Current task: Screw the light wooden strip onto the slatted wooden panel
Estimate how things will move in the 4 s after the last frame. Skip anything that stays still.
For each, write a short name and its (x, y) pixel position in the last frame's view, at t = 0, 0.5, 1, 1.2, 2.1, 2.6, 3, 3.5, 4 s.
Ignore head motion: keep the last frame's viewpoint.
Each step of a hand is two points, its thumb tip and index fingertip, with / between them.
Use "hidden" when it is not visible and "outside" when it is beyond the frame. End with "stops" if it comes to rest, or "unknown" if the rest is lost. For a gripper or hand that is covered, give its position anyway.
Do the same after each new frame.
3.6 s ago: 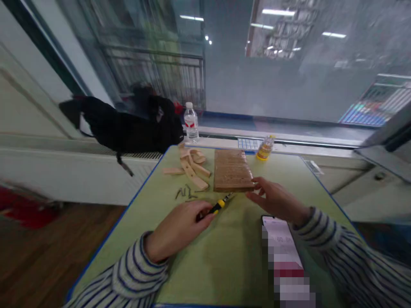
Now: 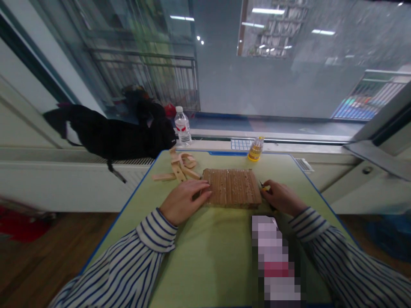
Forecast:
yellow and black screwdriver: (266, 188) (268, 199) stops
curved light wooden strip with two holes: (179, 173) (179, 173) (179, 173) (179, 173) (175, 164) (215, 176) (220, 179) (211, 180) (208, 175)
left hand: (210, 194)/(212, 187) (194, 149)/(194, 152) (188, 156)/(188, 156) (179, 158)/(179, 157) (174, 149)/(178, 147) (212, 155)/(218, 150) (209, 161)/(212, 153) (206, 186)/(209, 185) (209, 200)/(211, 186)
right hand: (262, 193)/(262, 187) (250, 173)/(249, 164) (237, 181)/(234, 170) (236, 183)/(232, 173) (229, 174)/(225, 167) (221, 173)/(217, 160) (224, 169)/(223, 155) (217, 168)/(217, 166) (213, 164)/(214, 163)

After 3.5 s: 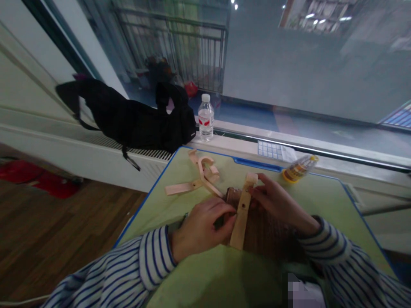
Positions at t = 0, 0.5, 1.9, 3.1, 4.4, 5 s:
curved light wooden strip with two holes: (243, 212) (239, 204) (241, 217) stops
left hand: (235, 219)/(236, 216) (236, 241)/(242, 223) (240, 274)/(243, 234) (229, 233)/(239, 217) (232, 229)/(240, 221) (233, 228)/(240, 220)
right hand: (249, 191)/(248, 186) (244, 184)/(244, 181) (247, 187)/(244, 184) stops

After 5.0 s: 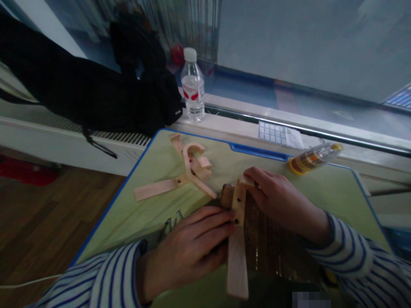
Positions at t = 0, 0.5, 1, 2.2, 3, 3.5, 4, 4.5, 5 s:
small dark metal screw: hidden hidden hidden hidden hidden hidden (219, 226) (260, 198) hidden
left hand: (228, 242)/(237, 230) (227, 242)/(237, 231) (212, 241)/(236, 225) (168, 259)/(173, 243) (186, 236)/(191, 232) (184, 236)/(188, 233) (219, 228)/(221, 219) (261, 203)/(262, 199) (231, 179)/(223, 181)
right hand: (250, 185)/(247, 187) (249, 184)/(246, 184) (253, 193)/(250, 171) outside (265, 307)/(249, 283) (291, 274)/(278, 256) (284, 249)/(266, 232) (262, 211)/(257, 201) (268, 199)/(260, 186)

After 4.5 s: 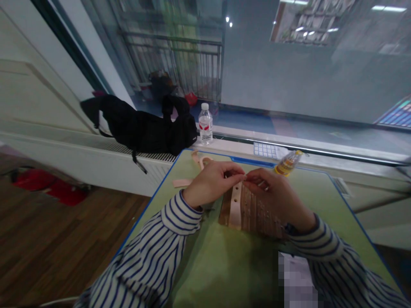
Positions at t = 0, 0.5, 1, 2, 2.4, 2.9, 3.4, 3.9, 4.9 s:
small dark metal screw: (245, 177) hidden hidden hidden (237, 187) (246, 185) (241, 186) (235, 187) (238, 188)
left hand: (244, 178)/(246, 178) (229, 171)/(225, 175) (234, 194)/(221, 198) (235, 197)/(227, 200) (235, 197)/(230, 199) (236, 197)/(229, 200) (236, 197)/(232, 200) stops
right hand: (246, 184)/(244, 181) (251, 180)/(246, 174) (247, 185)/(244, 183) (245, 189)/(242, 189) (244, 188)/(239, 187) (253, 188)/(249, 187) (247, 190)/(244, 190) (241, 190)/(237, 191) (244, 193)/(236, 189)

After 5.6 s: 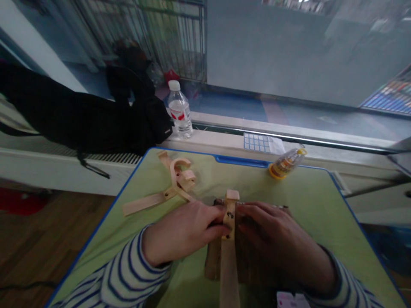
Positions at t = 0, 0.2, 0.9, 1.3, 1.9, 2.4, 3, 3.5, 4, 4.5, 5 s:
left hand: (228, 229)/(223, 230) (226, 229)/(220, 228) (223, 227)/(221, 217) (226, 225)/(225, 212) (226, 224)/(226, 212) (225, 224)/(226, 212) (225, 224)/(225, 214) (224, 223)/(226, 214) (226, 222)/(228, 213) (227, 224)/(224, 214) (211, 226)/(219, 217)
right hand: (242, 225)/(234, 218) (239, 223)/(232, 214) (237, 224)/(229, 214) (235, 225)/(229, 223) (232, 217)/(230, 218) (231, 220)/(231, 221) (234, 219)/(232, 219) (232, 219)/(230, 222) (233, 220)/(228, 219) (254, 230)/(244, 219) (358, 299)/(346, 273)

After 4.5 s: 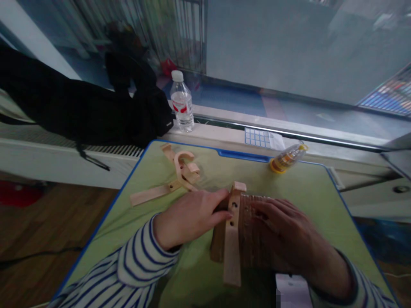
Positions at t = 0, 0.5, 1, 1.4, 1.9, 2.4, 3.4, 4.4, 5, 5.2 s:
yellow and black screwdriver: hidden (302, 246) (302, 246) (302, 246) (302, 246) (302, 246) (304, 251) hidden (259, 204) (257, 204)
left hand: (231, 214)/(227, 206) (217, 216)/(224, 208) (213, 268)/(232, 225) (218, 263)/(234, 225) (217, 262)/(233, 224) (204, 261)/(234, 225) (215, 250)/(235, 225) stops
right hand: (258, 220)/(248, 210) (348, 279)/(339, 258) (329, 273)/(324, 257) (310, 265)/(306, 245) (305, 265)/(302, 242) (306, 264)/(301, 243) (305, 263)/(300, 245) unknown

